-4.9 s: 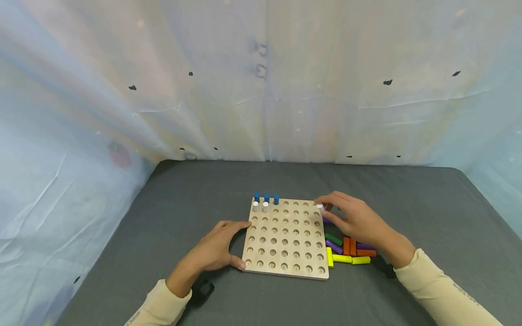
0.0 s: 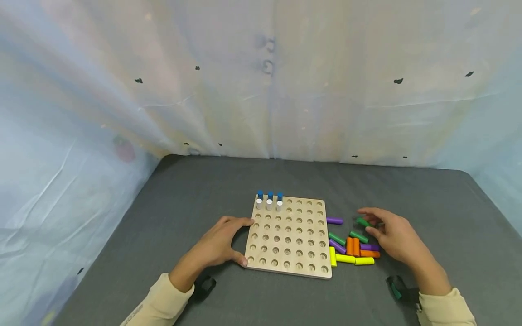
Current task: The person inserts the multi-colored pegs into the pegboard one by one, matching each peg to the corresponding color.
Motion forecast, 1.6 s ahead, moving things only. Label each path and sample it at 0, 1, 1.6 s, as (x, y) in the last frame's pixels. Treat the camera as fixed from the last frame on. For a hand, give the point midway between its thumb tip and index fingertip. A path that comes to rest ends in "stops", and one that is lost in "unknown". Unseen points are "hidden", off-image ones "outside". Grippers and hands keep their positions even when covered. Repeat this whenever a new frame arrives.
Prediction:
green peg: (363, 223) (366, 219) (351, 215)
right hand: (359, 224) (360, 222) (350, 217)

